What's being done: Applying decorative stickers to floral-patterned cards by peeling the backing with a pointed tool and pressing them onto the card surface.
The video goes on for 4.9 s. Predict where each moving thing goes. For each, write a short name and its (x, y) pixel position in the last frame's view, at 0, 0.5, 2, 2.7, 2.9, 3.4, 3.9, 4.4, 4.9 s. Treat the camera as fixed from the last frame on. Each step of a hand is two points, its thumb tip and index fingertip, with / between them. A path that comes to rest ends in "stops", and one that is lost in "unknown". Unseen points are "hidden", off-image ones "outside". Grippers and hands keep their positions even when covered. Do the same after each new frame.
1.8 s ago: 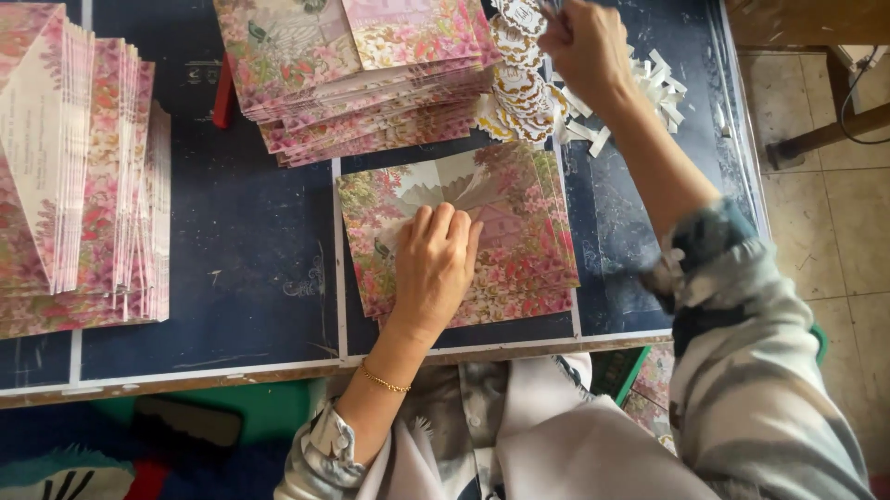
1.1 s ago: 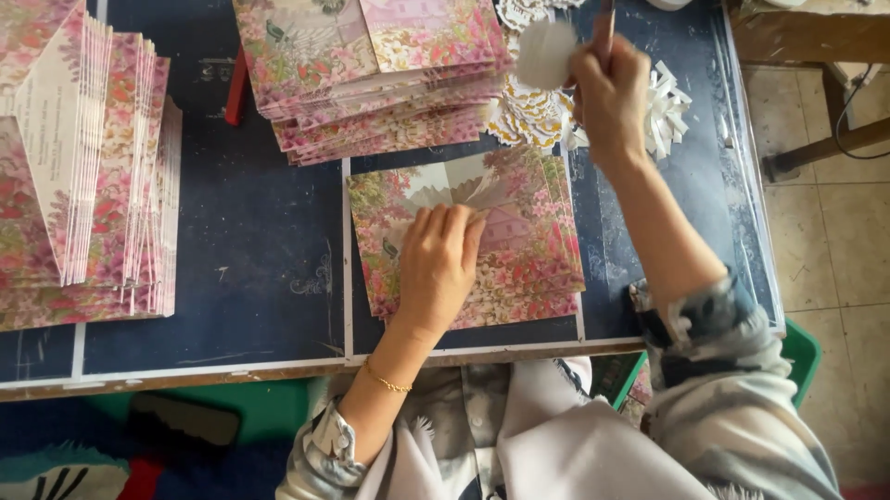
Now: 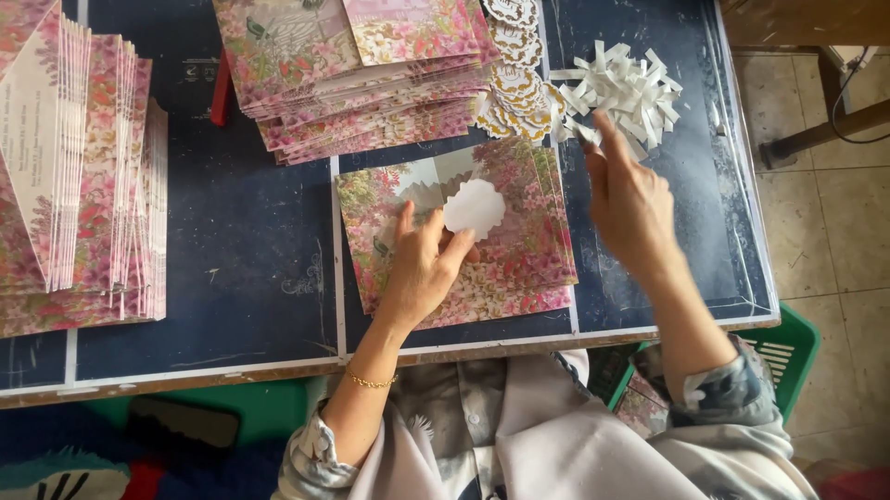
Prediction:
pointed craft knife: (595, 139) (460, 251) (483, 195) (444, 219) (454, 257) (459, 316) (532, 184) (531, 120) (529, 63)
gold-edged white sticker: (474, 208) (465, 208) (460, 223) (456, 223) (466, 232) (466, 232) hidden hidden hidden
floral gatefold card: (353, 31) (353, 31) (353, 31) (353, 31) (353, 31) (439, 157) (458, 227) stops
white backing strip: (583, 132) (567, 155) stops
left hand: (476, 232)/(472, 247) (466, 215)/(471, 230) (445, 239)/(424, 201) (427, 244)/(433, 231) (349, 103)/(359, 48) (431, 216)/(431, 160) (500, 276)/(467, 241) (475, 228)/(460, 234) (475, 227)/(460, 235)
right hand: (594, 157)/(594, 117) (490, 232)/(478, 227) (481, 219)/(478, 199) (477, 228)/(470, 219) (464, 260)/(465, 231) (473, 296)/(466, 269) (516, 197)/(548, 211) (502, 48)/(528, 38) (495, 46)/(518, 26)

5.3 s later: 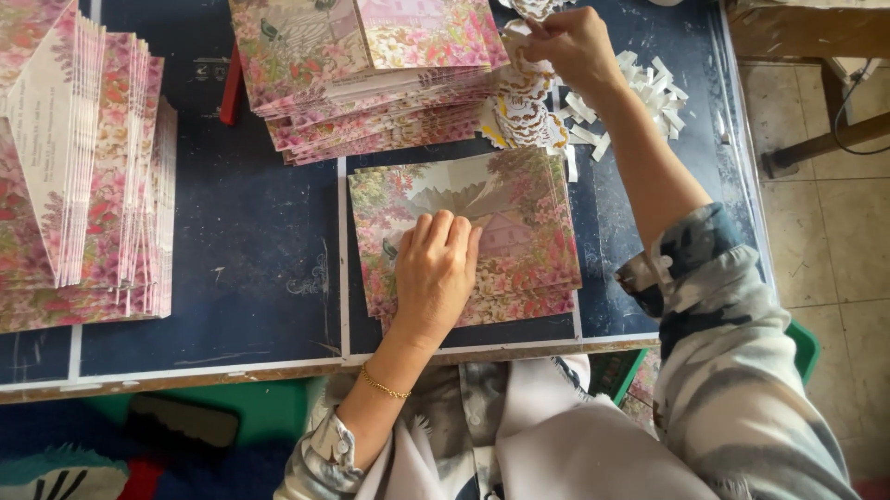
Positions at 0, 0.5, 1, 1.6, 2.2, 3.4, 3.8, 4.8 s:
pointed craft knife: (535, 28) (515, 126) (456, 202) (542, 162) (614, 128) (508, 191) (493, 191) (484, 192)
gold-edged white sticker: (526, 47) (495, 168) (437, 189) (435, 187) (420, 183) (471, 208) (462, 228) (459, 226)
gold-edged white sticker: hidden (492, 225) (484, 182) (451, 154) (429, 153) stops
white backing strip: hidden hidden hidden (605, 93) (625, 107) hidden hidden hidden
left hand: (478, 230)/(464, 236) (458, 214)/(442, 182) (436, 204)/(440, 215) (439, 209)/(442, 222) (408, 202)/(420, 217) (432, 240)/(440, 192) (422, 245)/(422, 172) (433, 239)/(422, 176)
right hand: (530, 55)/(542, 60) (513, 156)/(527, 163) (472, 221)/(453, 174) (605, 139)/(598, 101) (608, 135)/(615, 131) (490, 207)/(516, 215) (477, 225)/(489, 216) (471, 221)/(467, 201)

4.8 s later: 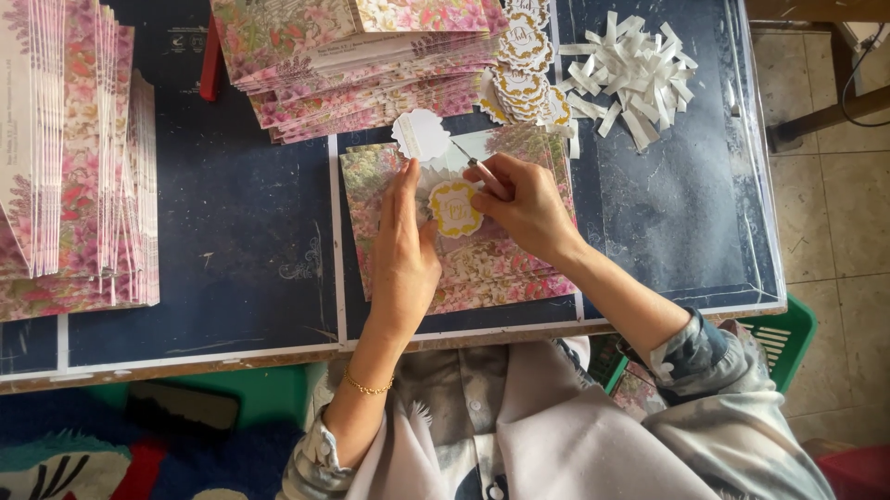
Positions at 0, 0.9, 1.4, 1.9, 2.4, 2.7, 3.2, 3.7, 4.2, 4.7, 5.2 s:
pointed craft knife: (483, 172) (446, 208) (448, 244) (448, 245) (535, 351) (515, 231) (439, 98) (509, 152) (571, 90) (463, 225) (498, 180)
gold-edged white sticker: (420, 135) (420, 135) (420, 135) (420, 135) (420, 135) (420, 135) (414, 132) (456, 180) (463, 182) (453, 191) (469, 208)
floral gatefold card: (357, 15) (357, 15) outside outside (473, 224) (465, 215) stops
left hand: (430, 223)/(416, 156) (422, 215)/(434, 166) (346, 36)/outside outside (418, 281)/(424, 250) (503, 297)/(480, 227) (482, 228)/(473, 223) (445, 203)/(450, 228) (452, 208)/(449, 232) (435, 214)/(445, 229) (434, 222)/(428, 180)
right hand: (469, 204)/(464, 183) (471, 207)/(468, 206) (459, 238)/(465, 199) (466, 234)/(469, 200) (545, 344)/(554, 355) (520, 235)/(523, 227) (421, 137)/(441, 120) (506, 166)/(503, 133) (575, 115)/(577, 74) (472, 216)/(474, 218) (493, 208)/(494, 190)

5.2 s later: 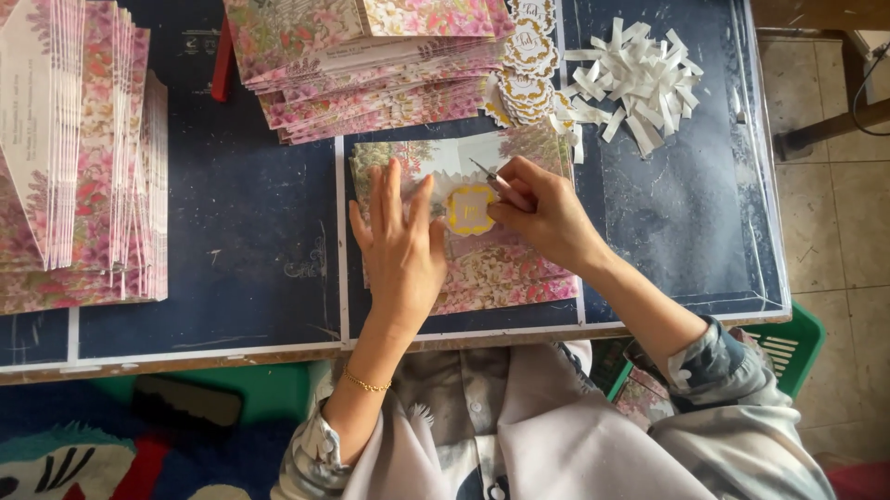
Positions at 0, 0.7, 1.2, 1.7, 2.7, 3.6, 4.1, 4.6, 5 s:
pointed craft knife: (501, 183) (497, 180) (489, 181) (453, 250) (549, 89) (536, 58) (582, 80) (472, 218) (472, 222)
gold-edged white sticker: hidden hidden hidden hidden hidden (526, 71) (525, 124) (465, 185) (480, 201)
floral gatefold card: (366, 18) (366, 18) (366, 18) (363, 0) (462, 213) stops
left hand: (436, 223)/(431, 182) (445, 218)/(431, 185) (444, 219)/(432, 188) (334, 33)/outside (486, 234)/(468, 219) (475, 214)/(466, 217) (482, 203)/(472, 208) (456, 207)/(450, 230) (470, 219)/(456, 238)
right hand: (495, 211)/(496, 192) (489, 214)/(488, 187) (489, 211)/(487, 186) (465, 248)/(468, 212) (532, 107)/(565, 121) (520, 65)/(561, 82) (554, 120)/(553, 128) (503, 228)/(463, 198) (602, 135)/(621, 99)

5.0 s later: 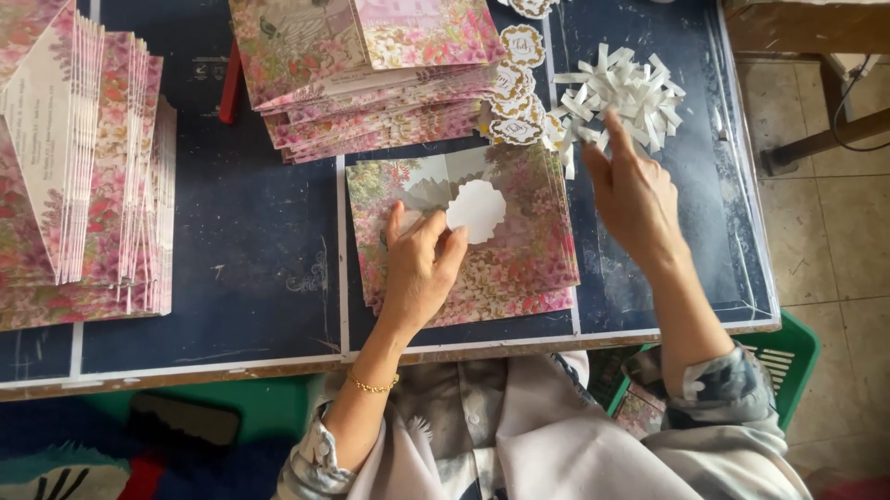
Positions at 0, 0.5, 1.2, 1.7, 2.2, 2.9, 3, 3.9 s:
pointed craft knife: (469, 233) (469, 237) (490, 201) (480, 197) (476, 197) (458, 288) (460, 288) (459, 298)
gold-edged white sticker: (476, 211) (469, 210) (460, 224) (457, 223) (458, 223) (466, 228) stops
floral gatefold card: (364, 32) (364, 32) (364, 32) (364, 32) (364, 32) (364, 32) (377, 38) (442, 160)
left hand: (467, 231)/(454, 250) (442, 212)/(459, 227) (427, 243)/(425, 199) (438, 242)/(430, 203) (438, 240)/(437, 208) (359, 93)/(340, 5) (376, 82)/outside (406, 207)/(411, 150)
right hand: (590, 150)/(608, 117) (504, 217)/(496, 226) (479, 219)/(489, 215) (473, 221)/(475, 195) (470, 218)/(473, 197) (465, 281)/(461, 247) (466, 281)/(461, 247) (486, 278)/(468, 250)

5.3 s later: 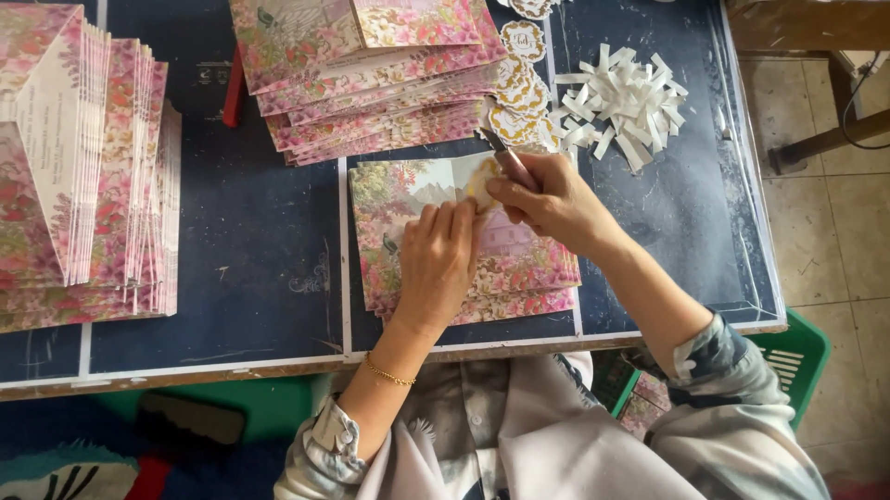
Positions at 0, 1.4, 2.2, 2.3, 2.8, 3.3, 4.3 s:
pointed craft knife: (510, 162) (593, 137) (500, 203) (498, 206) (494, 210) (487, 204) (593, 196)
gold-edged white sticker: (483, 185) (460, 187) (470, 225) (469, 228) stops
left hand: (485, 221)/(475, 211) (449, 213)/(459, 239) (436, 239)/(418, 204) (441, 242)/(422, 206) (448, 242)/(423, 206) (447, 243)/(437, 214) (432, 249)/(420, 205)
right hand: (488, 185)/(501, 201) (579, 140)/(585, 129) (490, 230)/(496, 213) (488, 234)/(492, 217) (483, 236)/(481, 208) (483, 232)/(478, 206) (583, 210)/(609, 186)

